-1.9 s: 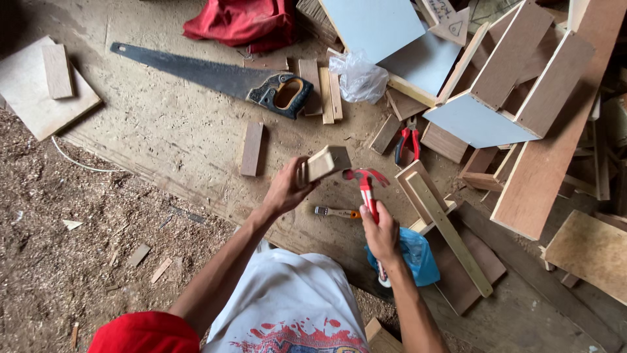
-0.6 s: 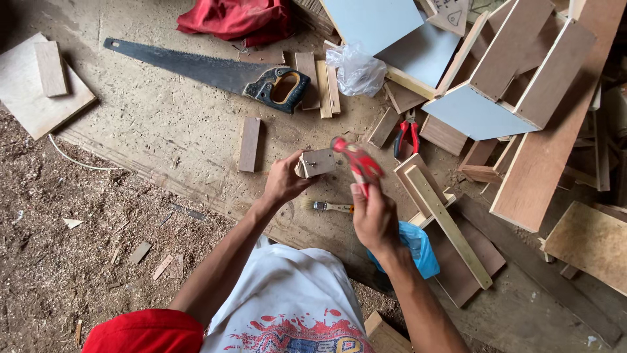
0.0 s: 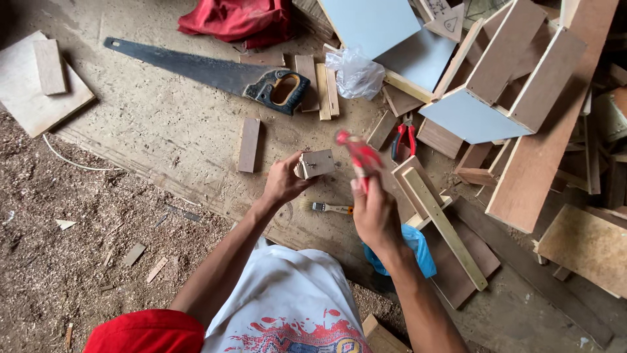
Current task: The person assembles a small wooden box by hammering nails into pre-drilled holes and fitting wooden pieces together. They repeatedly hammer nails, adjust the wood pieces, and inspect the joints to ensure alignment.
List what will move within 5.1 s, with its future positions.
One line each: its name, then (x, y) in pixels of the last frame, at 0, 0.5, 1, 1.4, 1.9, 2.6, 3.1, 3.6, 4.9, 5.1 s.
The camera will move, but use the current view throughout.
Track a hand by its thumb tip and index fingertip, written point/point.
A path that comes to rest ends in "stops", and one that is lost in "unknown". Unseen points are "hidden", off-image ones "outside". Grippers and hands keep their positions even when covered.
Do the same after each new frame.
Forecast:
red claw hammer: (366, 180) (376, 181) (354, 188) (347, 188) (353, 190) (335, 188) (329, 193) (364, 196) stops
small wooden box: (315, 164) (315, 165) (317, 167) (314, 167) (314, 167) (316, 170) (316, 167) (309, 162) (283, 196) (282, 192)
left hand: (318, 179)/(308, 154) (317, 179)/(309, 156) (317, 180)/(311, 156) (317, 180)/(313, 155) (316, 181)/(313, 157) (315, 183)/(311, 157) (317, 180)/(310, 157) (307, 177)/(304, 150) (291, 190)/(270, 168) (292, 191)/(269, 171)
right hand: (356, 182)/(361, 179) (364, 185)/(366, 180) (347, 193)/(357, 197) (339, 194)/(344, 195) (338, 195)/(343, 189) (331, 194)/(341, 189) (326, 201)/(338, 198) (354, 192)/(357, 205) (360, 183)/(370, 181) (359, 182)/(371, 180)

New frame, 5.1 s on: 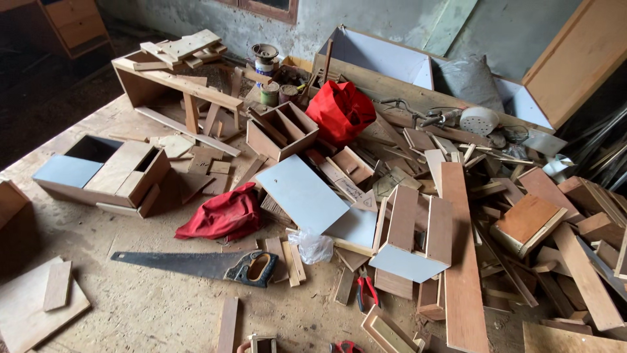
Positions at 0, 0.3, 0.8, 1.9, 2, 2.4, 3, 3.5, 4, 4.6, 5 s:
red claw hammer: (346, 348) outside outside outside outside outside (342, 350) (356, 345) (370, 345) (366, 346) (363, 343)
small wooden box: (264, 345) outside outside outside outside outside (261, 352) (274, 347) (283, 342) stops
left hand: (273, 343)/(252, 323) (270, 346)/(249, 325) (270, 343)/(251, 320) (264, 351)/(248, 329) (264, 351)/(247, 329) (263, 350)/(246, 330) (262, 341)/(245, 325) (275, 339)/(260, 321) (289, 337)/(272, 317) (292, 336)/(275, 317) (288, 333)/(268, 317)
right hand: (338, 327)/(349, 325) (336, 339)/(348, 337) outside outside/(341, 350) outside/(341, 352) outside (337, 352)/(345, 346) (346, 341)/(355, 338) (357, 331)/(366, 328) (358, 344)/(368, 338) (357, 345)/(364, 341)

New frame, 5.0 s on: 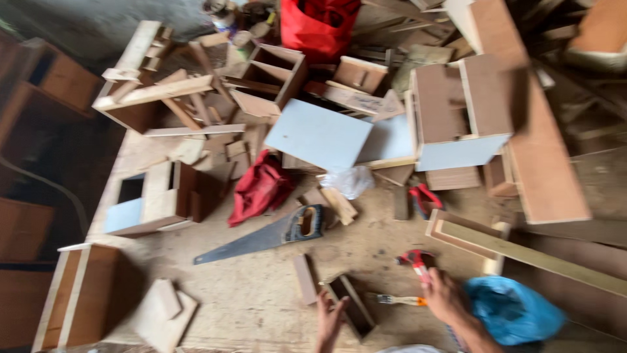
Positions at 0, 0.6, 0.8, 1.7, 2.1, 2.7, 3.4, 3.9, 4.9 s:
red claw hammer: (426, 279) (426, 294) (423, 318) (419, 325) (419, 325) (419, 325) (422, 303) (418, 280) (364, 281)
small wooden box: (351, 306) (347, 305) (343, 286) (347, 272) (347, 267) (348, 267) (350, 259) (351, 263) (347, 264)
left hand: (348, 295)/(327, 284) (344, 298)/(325, 284) (350, 296)/(329, 273) (356, 289)/(339, 257) (352, 287)/(343, 254) (353, 286)/(346, 255) (344, 264)/(346, 248) (354, 281)/(346, 249) (354, 280)/(345, 251)
right hand: (424, 282)/(430, 276) (424, 295)/(431, 288) (392, 290)/(396, 268) (358, 280)/(351, 254) (361, 278)/(349, 249) (362, 278)/(350, 253) (400, 276)/(406, 260) (410, 286)/(417, 277) (369, 292)/(373, 282)

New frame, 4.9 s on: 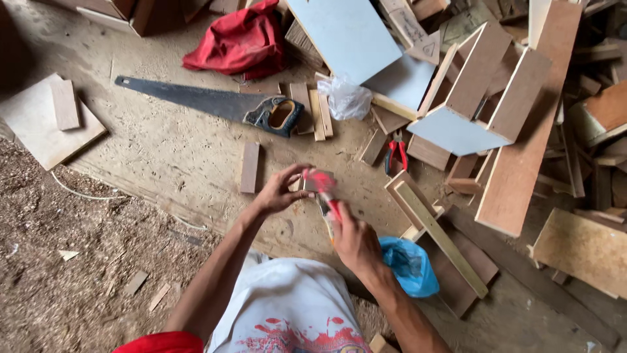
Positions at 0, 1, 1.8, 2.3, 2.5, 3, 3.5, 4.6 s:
red claw hammer: (333, 206) (353, 210) (345, 200) (346, 203) (330, 206) (350, 205) (358, 204) (374, 207)
small wooden box: (313, 183) (317, 185) (315, 184) (317, 184) (313, 190) (317, 188) (315, 184) (344, 209)
left hand: (314, 200)/(316, 171) (316, 195)/(316, 171) (311, 199)/(314, 169) (311, 201)/(311, 169) (311, 201)/(311, 169) (309, 201)/(309, 168) (313, 199)/(312, 169) (347, 249)/(352, 167)
right hand: (333, 218)/(339, 210) (351, 216)/(357, 218) (344, 210)/(351, 211) (334, 214)/(339, 211) (332, 216)/(340, 216) (335, 216)/(340, 208) (350, 211)/(357, 219) (365, 220)/(358, 173)

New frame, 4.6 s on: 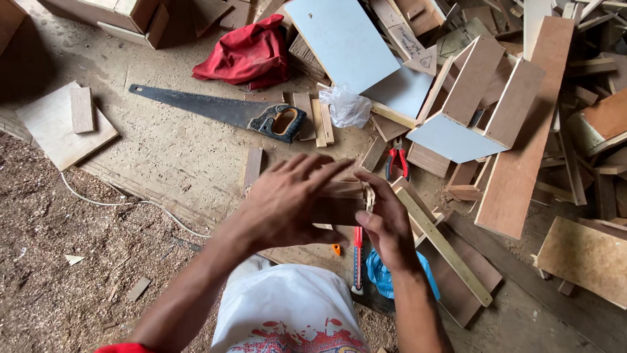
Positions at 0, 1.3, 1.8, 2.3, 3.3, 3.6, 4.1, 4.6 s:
small wooden box: (338, 203) (340, 228) (355, 233) (320, 230) (300, 210) (302, 209) (305, 200) (302, 198)
left hand: (341, 243)/(346, 162) (303, 257)/(342, 181) (323, 260)/(357, 193) (300, 244)/(322, 212) (304, 224)/(303, 195) (304, 225)/(301, 193) (309, 215)/(303, 184) (296, 207)/(296, 198)
right hand: (358, 214)/(353, 170) (381, 259)/(359, 188) (412, 182)/(372, 195) (341, 205)/(336, 206) (364, 199)/(370, 201) (367, 201)/(369, 201) (334, 202)/(335, 197) (311, 205)/(316, 192)

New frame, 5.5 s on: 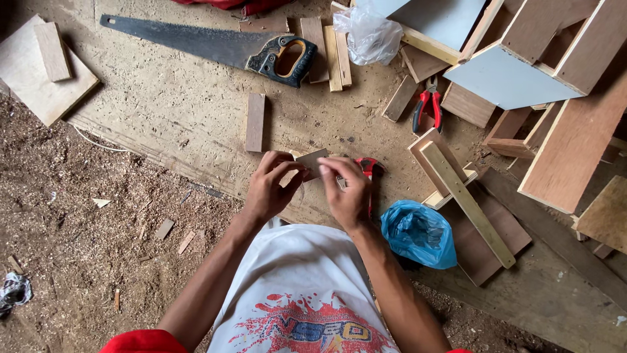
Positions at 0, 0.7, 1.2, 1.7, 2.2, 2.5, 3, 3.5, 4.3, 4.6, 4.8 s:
red claw hammer: (370, 191) (374, 195) (365, 206) (344, 206) (351, 207) (343, 208) (344, 207) (361, 203) (358, 201) (357, 202) (358, 214)
right hand: (325, 167)/(323, 162) (364, 200)/(374, 198) (358, 217)/(363, 214) (346, 220)/(351, 215) (346, 219)/(351, 216) (345, 221)/(350, 216) (344, 224)/(350, 220) (355, 216)/(360, 218) (348, 212)/(353, 215) (349, 214)/(355, 216) (349, 223)/(350, 215)

